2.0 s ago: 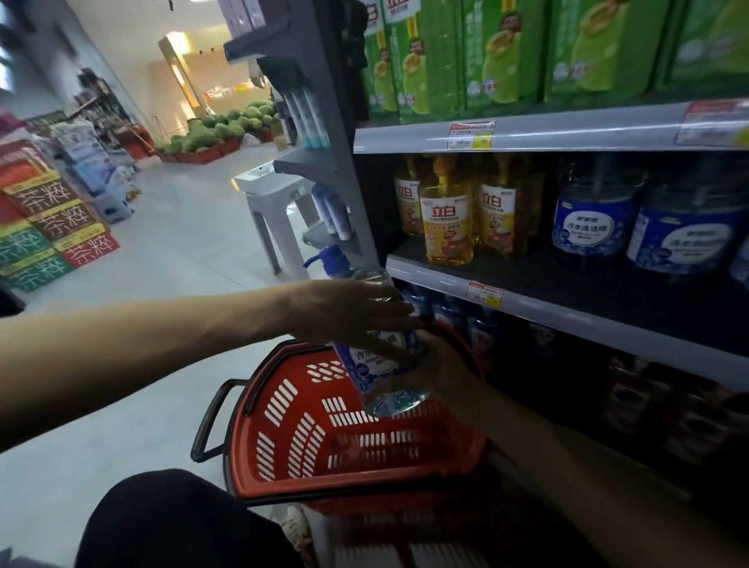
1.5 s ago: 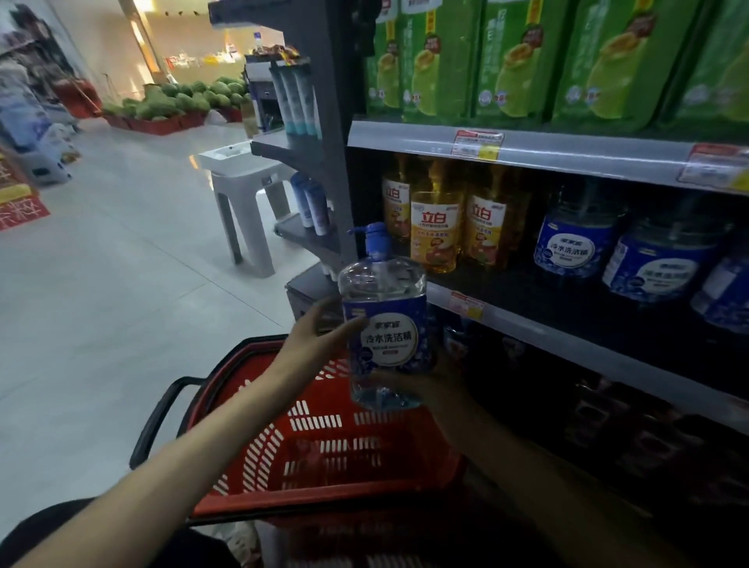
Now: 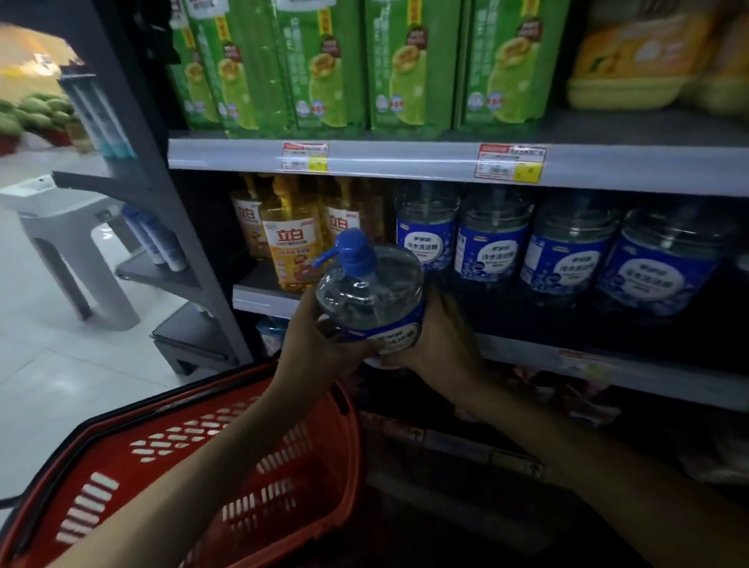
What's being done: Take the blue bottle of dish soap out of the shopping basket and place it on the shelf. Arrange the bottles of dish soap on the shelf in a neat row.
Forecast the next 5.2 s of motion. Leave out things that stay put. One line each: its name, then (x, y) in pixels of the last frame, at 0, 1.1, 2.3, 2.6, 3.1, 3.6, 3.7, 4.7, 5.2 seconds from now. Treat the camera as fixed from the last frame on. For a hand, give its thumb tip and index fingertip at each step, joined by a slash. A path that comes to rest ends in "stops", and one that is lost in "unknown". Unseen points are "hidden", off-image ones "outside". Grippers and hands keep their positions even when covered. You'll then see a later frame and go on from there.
clear dish soap pump bottle with blue label: (374, 302) (416, 256) (421, 258) (420, 258) (421, 265) stops
red plastic shopping basket: (193, 480) (193, 480) (193, 480) (193, 480) (193, 480) (193, 480) (193, 480) (194, 474) (126, 489)
left hand: (383, 350)/(351, 285) (417, 281)/(391, 239) (422, 281)/(406, 249) (419, 279)/(403, 249) (411, 308)/(388, 279) (293, 377)/(282, 327) (261, 409)/(248, 351) (30, 561)/(1, 544) outside
right hand: (378, 353)/(411, 282) (411, 297)/(445, 251) (415, 296)/(446, 265) (413, 296)/(442, 262) (425, 313)/(449, 279) (314, 377)/(337, 321) (297, 398)/(323, 333) (220, 501)/(251, 473) (234, 490)/(243, 478)

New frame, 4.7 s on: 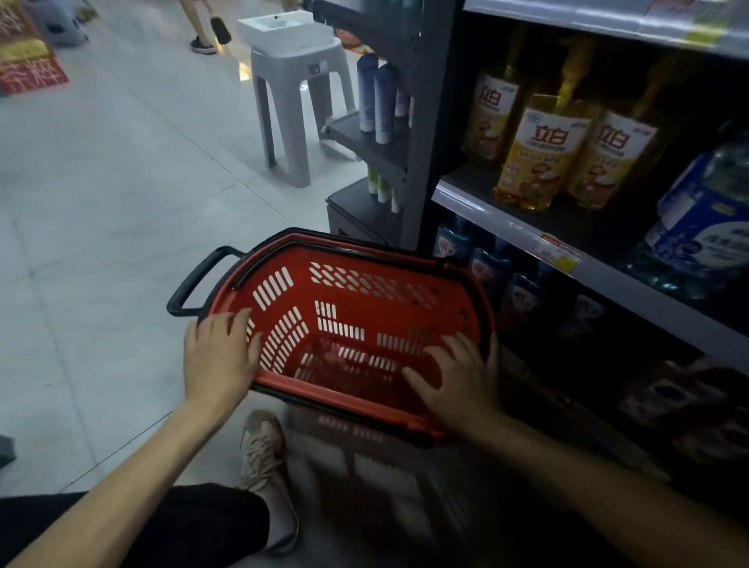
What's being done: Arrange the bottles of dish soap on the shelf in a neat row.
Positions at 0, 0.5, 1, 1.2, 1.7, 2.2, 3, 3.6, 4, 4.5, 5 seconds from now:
red plastic shopping basket: (345, 330) (300, 316) (258, 291) (254, 290) (236, 277) (242, 280) stops
yellow dish soap pump bottle: (543, 146) (543, 146) (543, 146) (543, 146) (543, 146) (543, 146) (547, 144) (545, 150) (550, 150) (554, 159) (534, 219)
left hand: (260, 337)/(243, 315) (369, 421)/(359, 402) (268, 390)/(288, 355) (313, 371)/(316, 336) (293, 384)/(280, 340) (440, 300)/(435, 252) (538, 177)/(526, 163) (528, 150)/(520, 127) (542, 160)/(533, 125) (533, 167)/(530, 128) (510, 158)/(517, 174)
right hand: (408, 369)/(422, 357) (415, 365)/(415, 358) (361, 393)/(332, 341) (372, 387)/(347, 340) (415, 375)/(400, 323) (474, 299)/(491, 251) (534, 188)/(554, 163) (535, 186)/(568, 145) (528, 171)/(591, 137) (532, 176)/(588, 134) (531, 206)/(558, 190)

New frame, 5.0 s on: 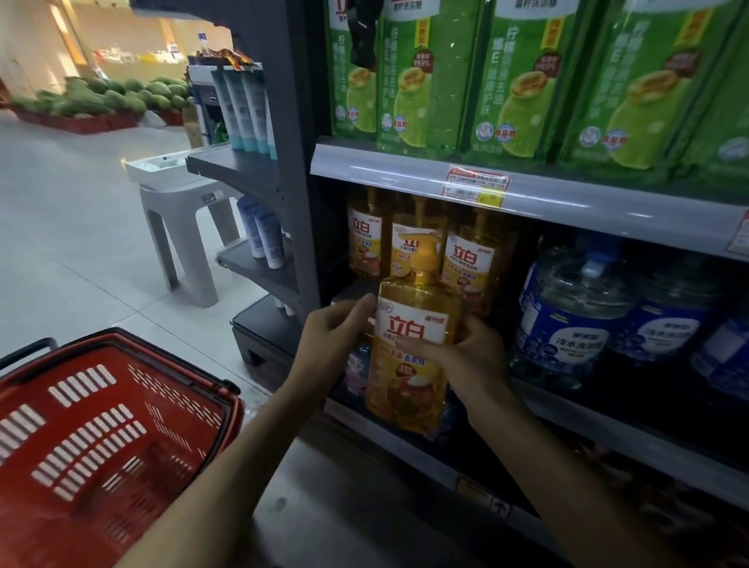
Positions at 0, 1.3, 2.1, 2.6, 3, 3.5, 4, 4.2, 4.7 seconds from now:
yellow dish soap pump bottle: (412, 345) (485, 367) (487, 366) (487, 365) (488, 365) (487, 364) (500, 373) (510, 378) (522, 383)
left hand: (370, 302)/(382, 312) (433, 288)/(400, 263) (442, 281)/(391, 265) (447, 278)/(394, 267) (448, 280)/(391, 267) (446, 280)/(391, 269) (442, 287)/(417, 270) (477, 299)/(449, 272) (499, 305)/(452, 279)
right hand: (399, 345)/(423, 321) (466, 365)/(488, 345) (467, 364)/(489, 346) (467, 363)/(490, 346) (467, 363)/(491, 348) (469, 364)/(492, 347) (483, 361)/(506, 352) (494, 359)/(515, 350) (505, 383)/(531, 357)

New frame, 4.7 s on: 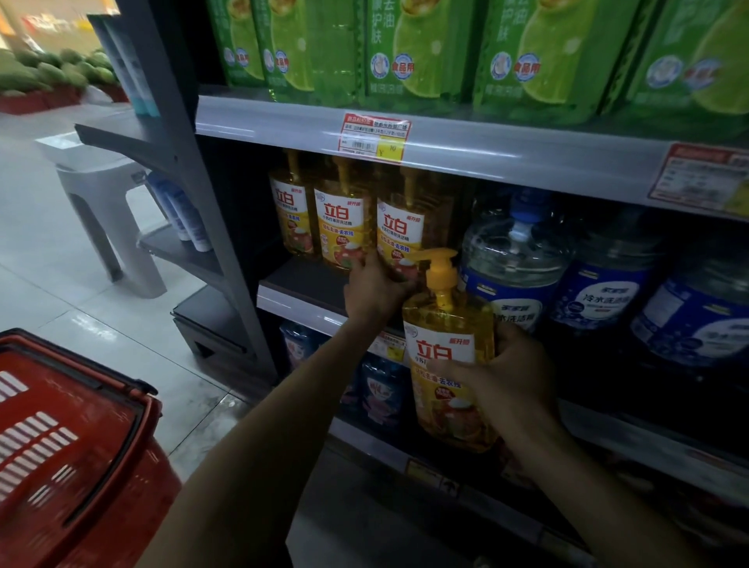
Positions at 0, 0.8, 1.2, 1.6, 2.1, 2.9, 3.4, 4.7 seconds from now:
yellow dish soap pump bottle: (451, 363) (455, 369) (455, 369) (453, 369) (454, 369) (319, 317) (270, 249) (304, 236)
left hand: (431, 278)/(387, 252) (423, 276)/(369, 250) (420, 274)/(367, 251) (420, 273)/(369, 251) (403, 273)/(375, 258) (300, 319)/(300, 303) (275, 273)/(265, 247) (302, 265)/(296, 251)
right hand: (426, 365)/(458, 334) (426, 373)/(462, 338) (429, 373)/(463, 339) (427, 374)/(461, 340) (429, 375)/(461, 341) (309, 333)/(345, 280) (269, 270)/(313, 220) (308, 276)/(343, 253)

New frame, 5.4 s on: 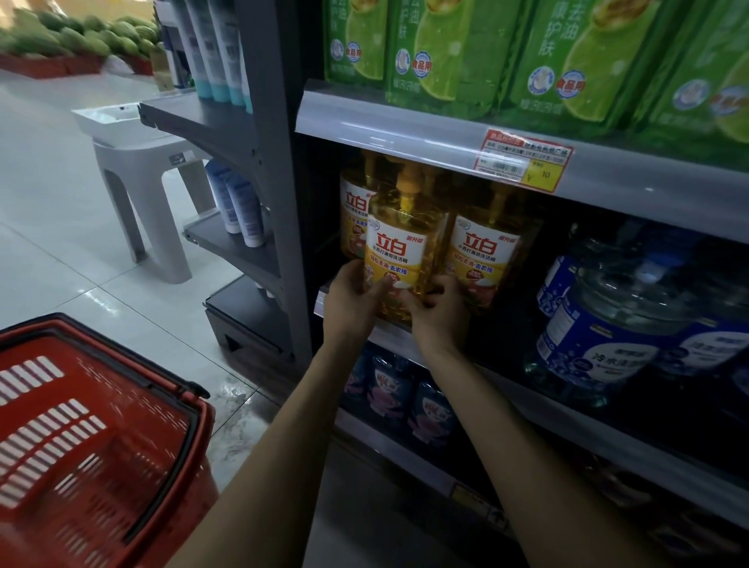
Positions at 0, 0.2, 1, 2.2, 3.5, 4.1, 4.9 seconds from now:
clear dish soap pump bottle with blue label: (611, 334) (611, 334) (611, 334) (611, 334) (601, 323) (601, 322) (605, 327)
left hand: (391, 278)/(374, 262) (395, 274)/(371, 259) (401, 297)/(379, 270) (637, 417)/(601, 339) (592, 343)/(572, 319) (597, 355)/(572, 323) (602, 417)/(582, 363)
right hand: (397, 292)/(422, 280) (399, 294)/(422, 281) (408, 301)/(426, 287) (652, 433)/(686, 371) (563, 385)/(615, 346) (562, 384)/(614, 347) (628, 455)/(663, 385)

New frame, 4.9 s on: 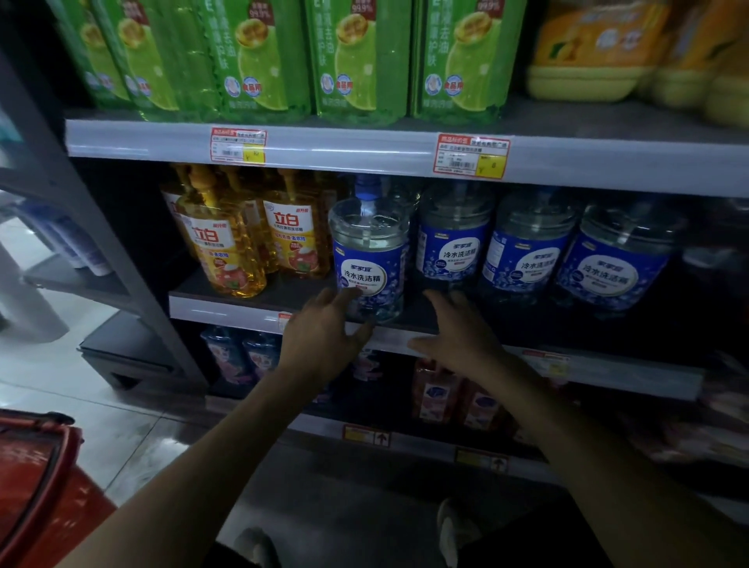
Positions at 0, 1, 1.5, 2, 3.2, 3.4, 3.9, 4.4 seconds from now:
clear dish soap pump bottle with blue label: (452, 242) (454, 242) (456, 243) (458, 239) (474, 264) (483, 265) (502, 303) (527, 320)
left hand: (372, 320)/(359, 287) (462, 280)/(419, 249) (468, 279)/(421, 255) (477, 262)/(422, 235) (495, 297)/(445, 265) (496, 312)/(454, 270) (486, 341)/(469, 279) (493, 353)/(482, 302)
right hand: (409, 343)/(428, 289) (480, 321)/(492, 286) (484, 323)/(493, 290) (489, 321)/(502, 284) (508, 287)/(517, 256) (484, 307)/(510, 245) (488, 337)/(518, 275) (507, 350)/(540, 283)

